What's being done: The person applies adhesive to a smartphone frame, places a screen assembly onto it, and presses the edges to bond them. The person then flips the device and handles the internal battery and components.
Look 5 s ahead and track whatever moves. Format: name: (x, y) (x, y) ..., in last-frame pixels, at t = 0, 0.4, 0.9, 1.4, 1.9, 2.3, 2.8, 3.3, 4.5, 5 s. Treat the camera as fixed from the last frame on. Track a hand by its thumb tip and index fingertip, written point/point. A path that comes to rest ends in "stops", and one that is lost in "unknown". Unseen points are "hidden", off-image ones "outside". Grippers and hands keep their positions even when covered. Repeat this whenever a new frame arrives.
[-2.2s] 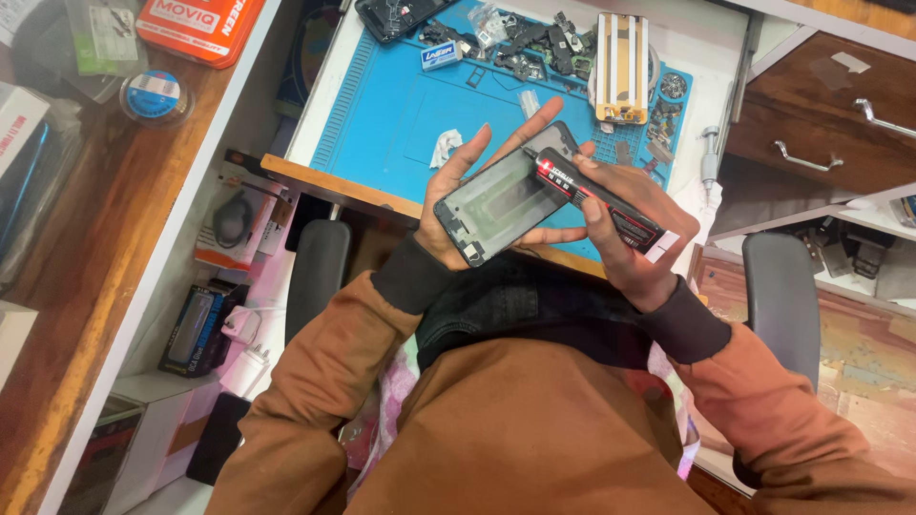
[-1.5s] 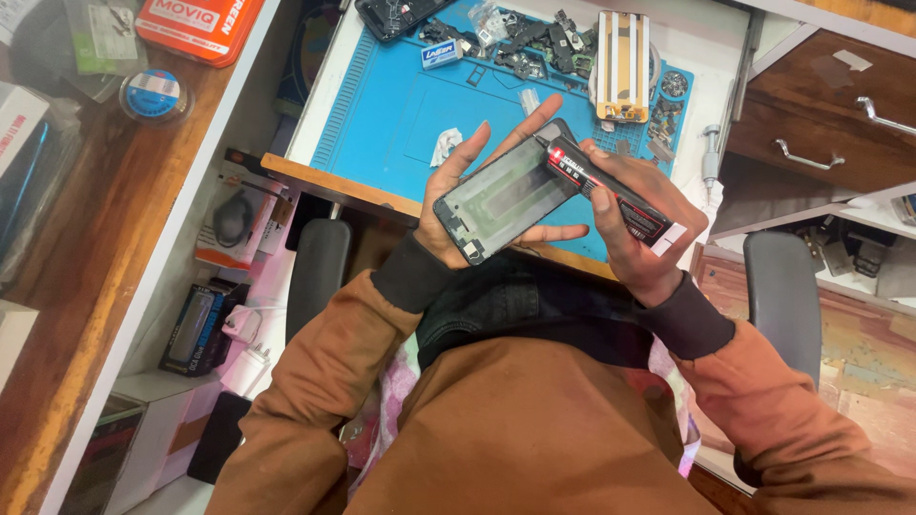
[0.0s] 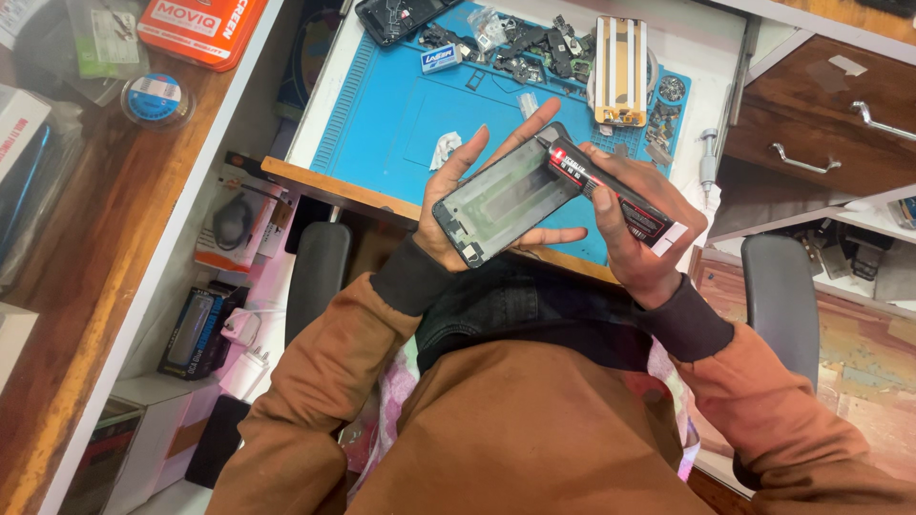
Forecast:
black and red adhesive tube: (610, 195) (612, 193) (614, 191) (614, 191) (617, 189) (618, 190) (623, 186) (630, 183) stops
right hand: (597, 184)/(599, 153) (597, 183)/(602, 152) (601, 182)/(606, 149) (600, 185)/(604, 153) (604, 179)/(609, 149) (605, 182)/(610, 150) (611, 176)/(613, 145) (617, 170)/(619, 139) stops

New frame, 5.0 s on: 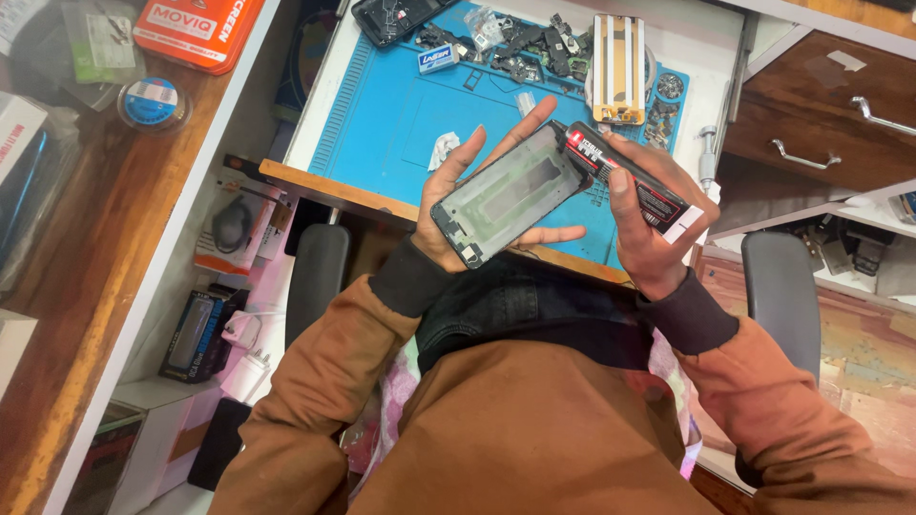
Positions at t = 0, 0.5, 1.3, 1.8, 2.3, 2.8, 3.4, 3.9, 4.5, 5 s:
black and red adhesive tube: (628, 179) (628, 180) (628, 181) (625, 183) (632, 181) (629, 181) (626, 183) (628, 184) (628, 183) (658, 173)
left hand: (472, 127)/(553, 104) (472, 127)/(550, 103) (469, 129)/(546, 100) (471, 130)/(542, 98) (464, 127)/(537, 91) (466, 131)/(538, 95) (465, 129)/(537, 92) (457, 126)/(534, 89) (463, 129)/(538, 93) (440, 120)/(533, 84)
right hand: (614, 170)/(618, 139) (614, 168)/(619, 139) (614, 169)/(618, 140) (611, 172)/(618, 144) (621, 171)/(625, 141) (616, 171)/(620, 141) (612, 170)/(615, 141) (615, 173)/(617, 144) (614, 174)/(617, 144) (655, 165)/(654, 135)

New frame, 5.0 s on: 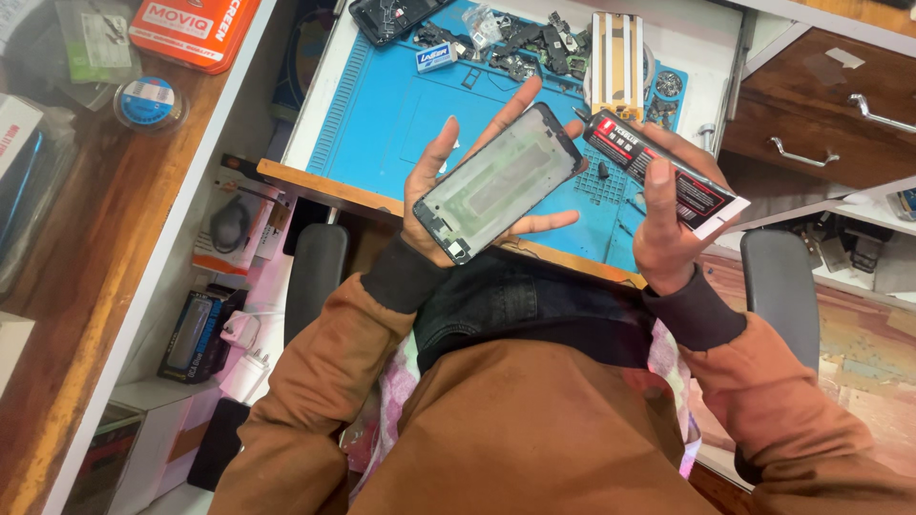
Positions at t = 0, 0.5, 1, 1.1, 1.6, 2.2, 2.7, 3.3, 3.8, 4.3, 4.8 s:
smartphone frame: (498, 183) (493, 183) (501, 186) (501, 187) (497, 186) (527, 222) (495, 186) (516, 215) (525, 244) stops
black and red adhesive tube: (660, 170) (660, 180) (652, 177) (653, 177) (693, 148) (592, 142) (570, 170) (562, 189) (579, 224) stops
small black glue cap: (603, 170) (603, 170) (603, 170) (603, 170) (603, 170) hidden hidden (606, 129) stops
left hand: (441, 117)/(535, 80) (436, 116)/(530, 78) (447, 122)/(539, 86) (447, 122)/(539, 86) (438, 120)/(534, 80) (481, 148)/(582, 133) (421, 118)/(534, 91) (476, 143)/(575, 141) (481, 164)/(598, 188) (484, 170)/(599, 192) (485, 172)/(598, 196)
right hand: (658, 162)/(656, 132) (661, 177)/(656, 143) (642, 170)/(640, 142) (641, 169)/(637, 141) (734, 148)/(700, 123) (646, 146)/(606, 129) (598, 154)/(590, 147) (617, 124)/(611, 111) (614, 117)/(597, 115) (617, 121)/(598, 120) (616, 127)/(599, 120)

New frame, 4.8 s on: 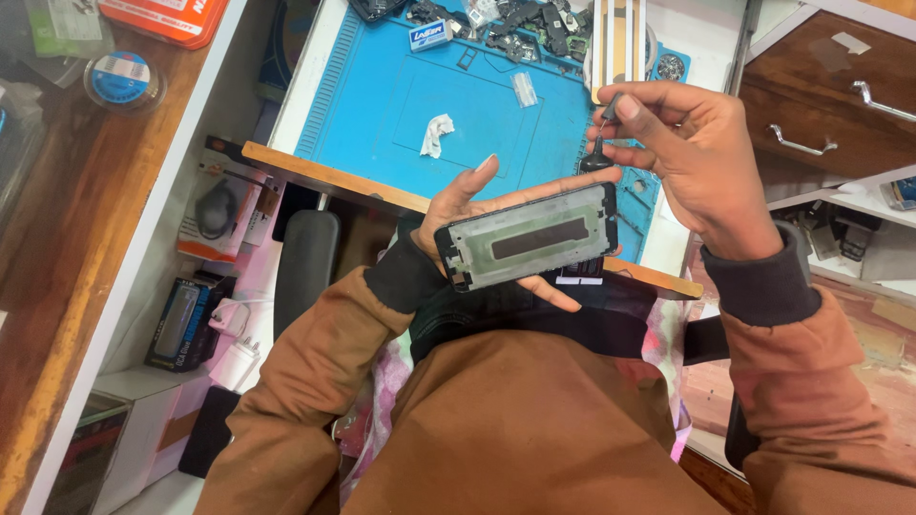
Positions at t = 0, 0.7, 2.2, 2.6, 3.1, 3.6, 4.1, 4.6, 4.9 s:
smartphone frame: (527, 235) (496, 177) (522, 205) (523, 207) (519, 205) stops
black and red adhesive tube: (585, 217) (552, 162) (507, 106) stops
small black glue cap: (611, 109) (516, 84) (508, 73) stops
small flat black scraper piece: (620, 139) (620, 139) (549, 159) (534, 170) (508, 192) (491, 207) (471, 231) (465, 239) (478, 230)
left hand: (483, 154)/(601, 179) (428, 100)/(547, 100) (469, 139)/(551, 107) (471, 144)/(553, 107) (472, 141)/(535, 106) (472, 135)/(529, 105) (467, 138)/(518, 100) (465, 137)/(521, 104) (467, 138)/(530, 108)
right hand: (624, 105)/(604, 97) (633, 117)/(638, 113) (566, 173)/(564, 145) (550, 184)/(551, 161) (525, 208)/(523, 183) (508, 221)/(504, 201) (493, 243)/(486, 224) (489, 248)/(480, 234) (498, 234)/(493, 217)

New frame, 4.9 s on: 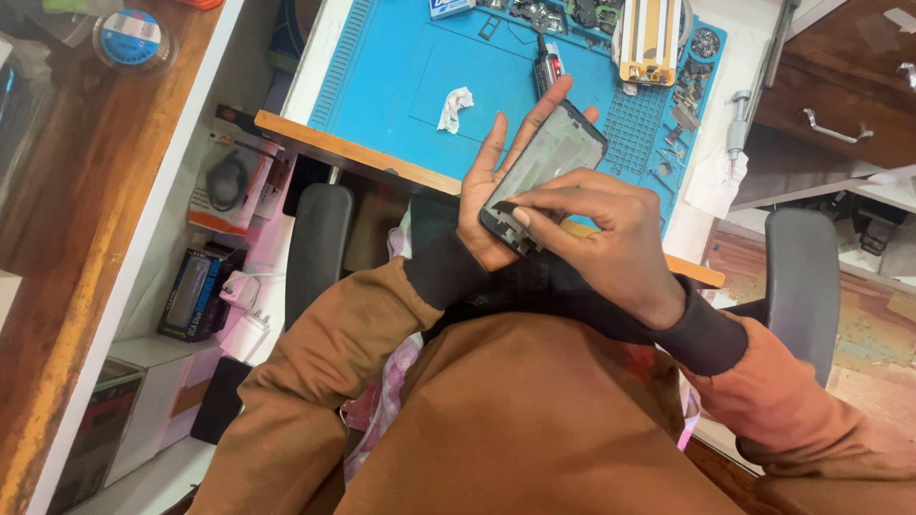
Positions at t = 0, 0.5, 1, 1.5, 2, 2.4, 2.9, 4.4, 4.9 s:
smartphone frame: (542, 179) (532, 164) (485, 125) (488, 128) (507, 142) (531, 162) (555, 195) (554, 189) (533, 171)
small flat black scraper piece: (504, 209) (706, 87) (607, 171) (608, 186) (645, 128) (608, 151) (590, 149) (502, 227) (570, 187)
left hand: (495, 112)/(564, 82) (467, 96)/(543, 63) (419, 70)/(474, 23) (423, 69)/(484, 27) (453, 80)/(512, 44) (484, 96)/(546, 61) (525, 116)/(596, 99) (517, 128)/(582, 104) (482, 102)/(548, 80)
right hand: (525, 213)/(521, 196) (710, 110)/(710, 98) (614, 182)/(615, 179) (621, 194)/(612, 185) (667, 138)/(653, 128) (621, 165)/(622, 144) (603, 165)/(611, 140) (518, 243)/(513, 222) (586, 201)/(581, 182)

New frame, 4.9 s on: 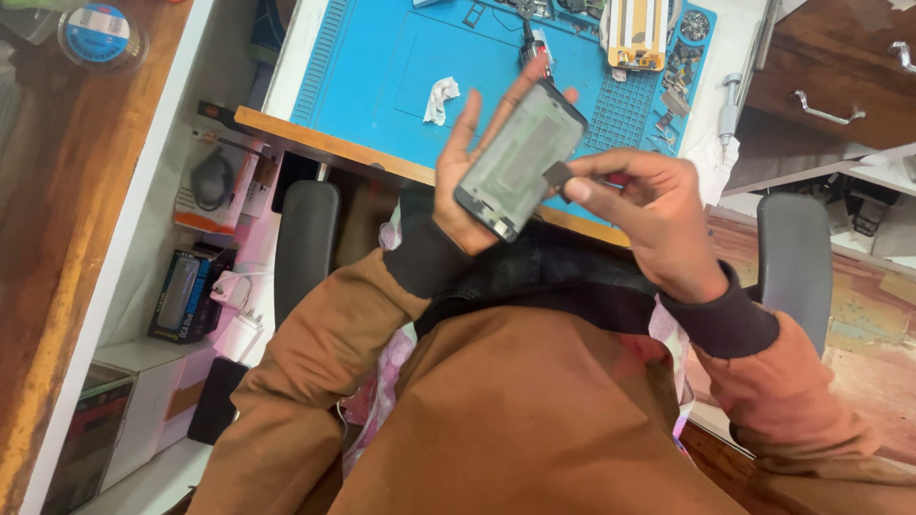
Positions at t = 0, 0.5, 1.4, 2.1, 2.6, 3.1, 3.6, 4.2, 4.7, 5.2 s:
smartphone frame: (521, 160) (444, 96) (457, 105) (461, 110) (463, 111) (434, 91) (412, 77) (470, 107) (474, 123) (480, 132)
small flat black scraper piece: (558, 176) (592, 171) (586, 173) (595, 161) (589, 161) (624, 148) hidden hidden hidden hidden
left hand: (467, 89)/(534, 65) (375, 50)/(427, 2) (395, 50)/(449, 10) (400, 53)/(458, 11) (407, 50)/(465, 12) (365, 42)/outside (355, 39)/(395, 21) (437, 53)/(485, 53) (450, 57)/(501, 79) (474, 71)/(484, 70)
right hand: (575, 190)/(570, 170) (604, 185)/(608, 182) (600, 190)/(600, 185) (616, 164)/(606, 157) (589, 158)/(594, 148) (637, 144)/(640, 132) (632, 128)/(640, 107) (587, 158)/(590, 137) (578, 166)/(582, 139) (575, 169)/(579, 142)

